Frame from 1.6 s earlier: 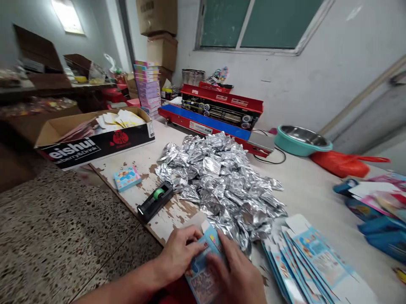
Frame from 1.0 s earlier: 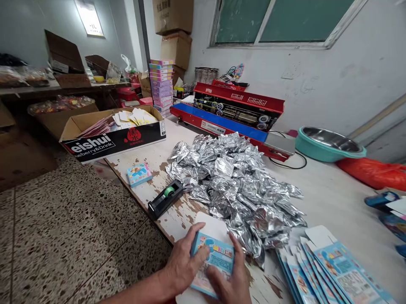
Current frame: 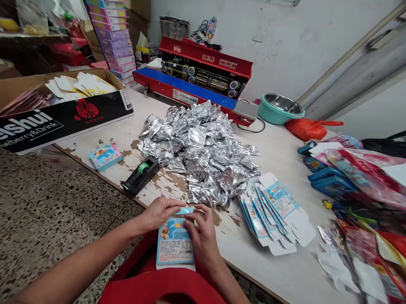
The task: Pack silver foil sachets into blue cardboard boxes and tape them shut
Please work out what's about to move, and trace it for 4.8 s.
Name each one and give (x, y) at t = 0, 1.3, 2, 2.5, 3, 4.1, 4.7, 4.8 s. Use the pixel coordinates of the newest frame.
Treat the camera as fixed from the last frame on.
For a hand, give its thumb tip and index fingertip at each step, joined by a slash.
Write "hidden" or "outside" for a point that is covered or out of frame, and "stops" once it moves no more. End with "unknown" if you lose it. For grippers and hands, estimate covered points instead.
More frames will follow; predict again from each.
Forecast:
blue cardboard box: (176, 240) (148, 227) (144, 202) (162, 201) hidden (230, 225) (210, 224) (208, 220)
silver foil sachet: hidden hidden hidden hidden (201, 191) (190, 206) (197, 205) (198, 208)
left hand: (181, 210)/(188, 208) (129, 182)/(127, 184) (134, 196)/(132, 194) (159, 217)/(161, 205) (200, 174)/(197, 161) (192, 198)/(188, 197) (193, 199)/(190, 204) (195, 198)/(190, 206)
right hand: (188, 219)/(185, 219) (134, 214)/(133, 187) (142, 210)/(161, 180) (185, 212)/(184, 190) unknown

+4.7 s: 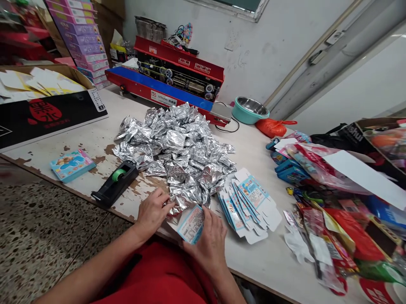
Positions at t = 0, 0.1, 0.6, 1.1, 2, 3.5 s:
blue cardboard box: (192, 225) (190, 220) (182, 216) (179, 211) (151, 249) (141, 255)
silver foil sachet: (178, 207) (178, 209) (167, 208) hidden hidden hidden
left hand: (174, 202)/(171, 207) (175, 200)/(170, 209) (172, 197)/(169, 202) (170, 202)/(164, 190) (151, 224)/(145, 210) (141, 233)/(148, 230)
right hand: (191, 235)/(203, 206) (188, 231)/(202, 204) (176, 225)/(190, 197) (178, 208)/(198, 197) (170, 227)/(169, 236) (156, 229)/(160, 231)

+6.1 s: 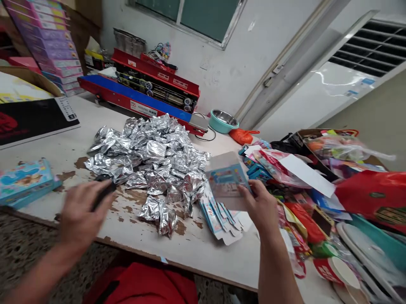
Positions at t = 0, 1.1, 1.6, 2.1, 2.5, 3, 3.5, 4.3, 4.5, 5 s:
blue cardboard box: (228, 180) (144, 248) (139, 271) (133, 271) (124, 279) (114, 255) (101, 262) (99, 235) (102, 245) (192, 231)
left hand: (115, 192)/(111, 182) (139, 227)/(139, 223) (143, 235)/(143, 239) (144, 235)/(153, 232) (125, 253)/(137, 247) (82, 232)/(91, 221) (66, 214)/(65, 216) (90, 235)/(74, 207) (92, 256)/(98, 232) (163, 231)/(168, 213)
right hand: (236, 186)/(238, 185) (158, 235)/(165, 213) (149, 244)/(155, 228) (142, 251)/(156, 220) (145, 243)/(144, 246) (106, 235)/(120, 217) (71, 258)/(77, 215) (83, 255)/(108, 213) (104, 247)/(117, 212) (199, 227)/(184, 218)

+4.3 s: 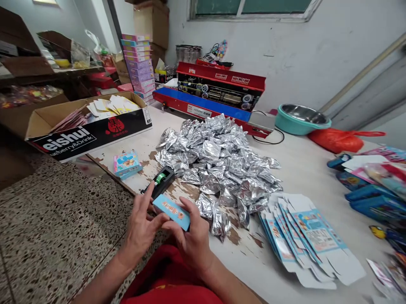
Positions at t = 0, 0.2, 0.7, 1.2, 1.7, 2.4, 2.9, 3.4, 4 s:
blue cardboard box: (171, 212) (173, 221) (256, 243) (247, 262) (231, 234) (194, 265) (190, 262) (188, 262) (161, 234)
silver foil sachet: (220, 223) (220, 223) (220, 223) (227, 218) hidden hidden hidden hidden hidden
left hand: (166, 210)/(155, 186) (168, 226)/(173, 209) (221, 230)/(226, 214) (224, 214)/(221, 211) (224, 230)/(225, 233) (201, 230)/(198, 245) (197, 235)/(202, 234) (185, 232)/(189, 234) (149, 192)/(148, 193)
right hand: (165, 223)/(180, 197) (181, 222)/(186, 198) (267, 242)/(243, 225) (239, 274)/(265, 248) (222, 238)/(248, 219) (211, 241)/(208, 254) (205, 240)/(203, 235) (199, 233)/(198, 239) (148, 221)/(152, 194)

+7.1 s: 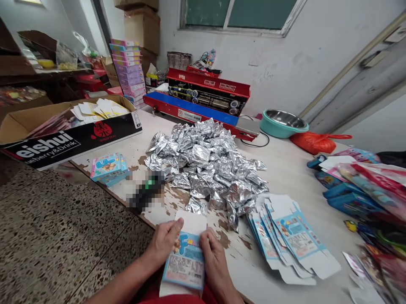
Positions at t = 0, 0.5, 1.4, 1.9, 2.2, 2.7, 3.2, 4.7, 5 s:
blue cardboard box: (185, 258) (182, 265) (166, 243) (149, 241) (151, 243) (151, 222) (187, 232) (210, 235) (198, 230)
left hand: (184, 222)/(182, 234) (189, 239)/(197, 235) (157, 226)/(163, 218) (136, 198)/(137, 198) (134, 201)/(132, 205) (144, 217)/(140, 203) (162, 252)/(172, 242) (200, 221)/(203, 207) (191, 231)/(187, 215)
right hand: (199, 234)/(197, 239) (181, 252)/(198, 221) (162, 222)/(172, 210) (137, 226)/(143, 198) (136, 231)/(142, 198) (144, 231)/(160, 201) unknown

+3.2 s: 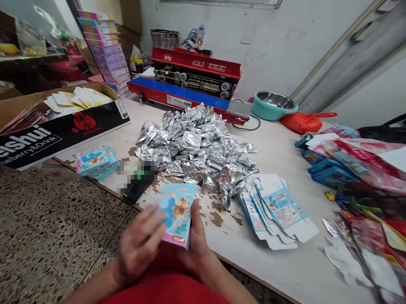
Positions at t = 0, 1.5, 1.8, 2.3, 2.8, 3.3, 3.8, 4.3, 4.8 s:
blue cardboard box: (176, 215) (202, 216) (191, 212) (173, 246) (171, 253) (170, 244) (164, 242) (163, 247) (142, 230)
left hand: (154, 235)/(162, 226) (192, 204)/(195, 191) (185, 214)/(180, 200) (174, 221)/(171, 237) (166, 222)/(171, 218) (166, 222)/(173, 221) (167, 221)/(174, 219) (154, 224)/(158, 224) (129, 190)/(128, 191)

